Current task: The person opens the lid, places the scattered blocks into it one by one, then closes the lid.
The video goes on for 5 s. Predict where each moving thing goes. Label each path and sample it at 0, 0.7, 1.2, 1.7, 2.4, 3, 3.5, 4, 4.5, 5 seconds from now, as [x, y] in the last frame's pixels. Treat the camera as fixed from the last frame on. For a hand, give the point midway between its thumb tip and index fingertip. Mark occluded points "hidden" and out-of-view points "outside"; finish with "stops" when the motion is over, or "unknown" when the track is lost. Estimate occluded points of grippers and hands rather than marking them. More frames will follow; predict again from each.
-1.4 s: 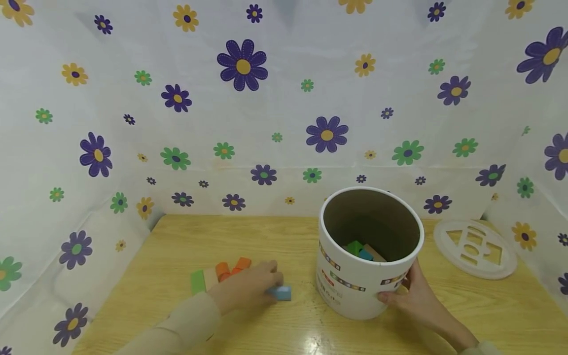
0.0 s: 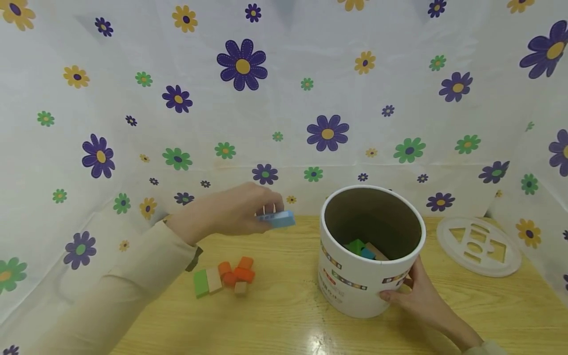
long blue block: [278, 219] [351, 213] [378, 206] [379, 209] hidden hidden hidden hidden hidden hidden
left hand: [268, 221] [333, 213] [359, 207] [361, 207] [314, 205] [253, 266] [242, 282] [247, 291] [248, 292] [243, 275]

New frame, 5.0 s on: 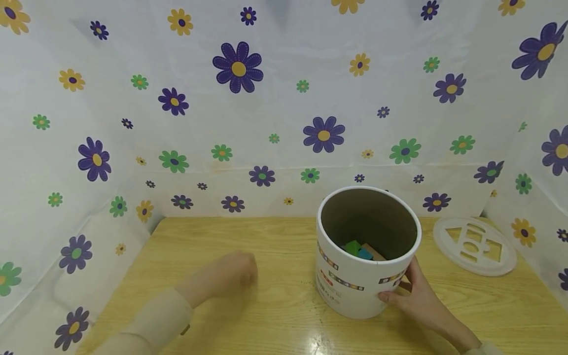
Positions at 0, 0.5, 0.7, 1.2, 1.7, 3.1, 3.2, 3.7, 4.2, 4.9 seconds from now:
small natural wood cube: hidden hidden hidden [285, 206] [324, 202] hidden hidden hidden hidden hidden

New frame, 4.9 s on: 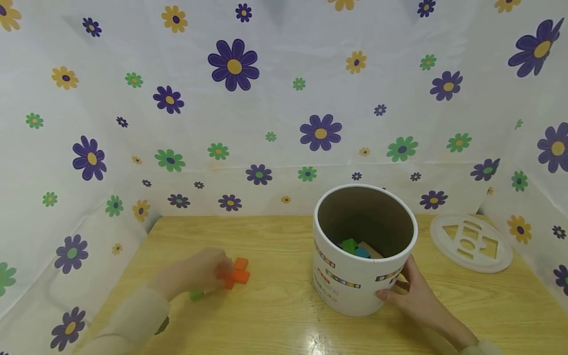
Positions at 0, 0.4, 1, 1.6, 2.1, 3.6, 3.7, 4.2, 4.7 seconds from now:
red block: [227, 282] [226, 282] [236, 294] [236, 296] [237, 288] [309, 214] [318, 215] [352, 224] [364, 220]
left hand: [224, 274] [226, 278] [235, 291] [235, 295] [238, 285] [310, 220] [317, 221] [346, 229] [356, 226]

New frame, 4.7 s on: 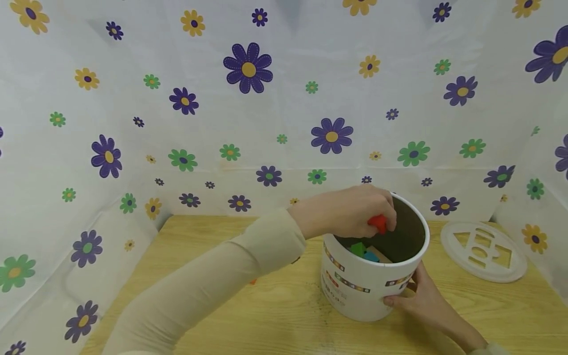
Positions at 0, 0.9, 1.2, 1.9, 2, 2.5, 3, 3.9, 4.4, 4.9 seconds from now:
rounded orange block: [229, 268] [229, 268] [229, 268] [229, 268] [229, 268] [232, 265] [229, 258] [256, 239] [281, 229] [323, 215]
left hand: [367, 229] [318, 212] [287, 224] [234, 260] [232, 264] [230, 263] [230, 259] [255, 242] [275, 231] [317, 219]

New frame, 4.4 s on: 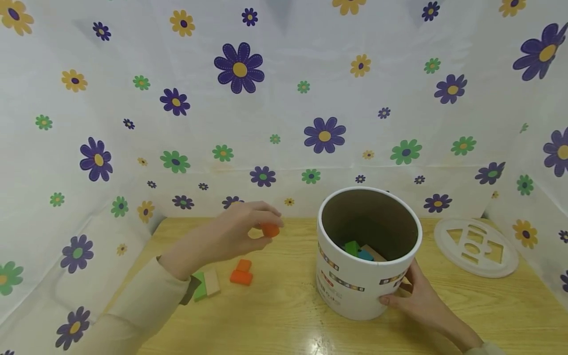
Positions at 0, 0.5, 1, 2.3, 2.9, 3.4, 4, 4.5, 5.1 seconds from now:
rounded orange block: [271, 230] [314, 215] [357, 219] [372, 216] hidden hidden hidden hidden hidden
left hand: [269, 232] [310, 219] [351, 223] [364, 220] [337, 205] [287, 223] [244, 261] [244, 256] [239, 257]

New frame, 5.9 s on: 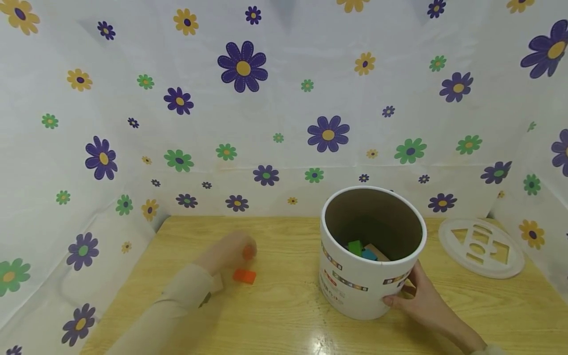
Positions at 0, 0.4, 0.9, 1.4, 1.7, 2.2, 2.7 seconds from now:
small orange block: [248, 253] [257, 241] [267, 234] [287, 214] [312, 203] [349, 206] [365, 209]
left hand: [244, 254] [252, 242] [262, 237] [283, 219] [306, 209] [340, 212] [355, 214]

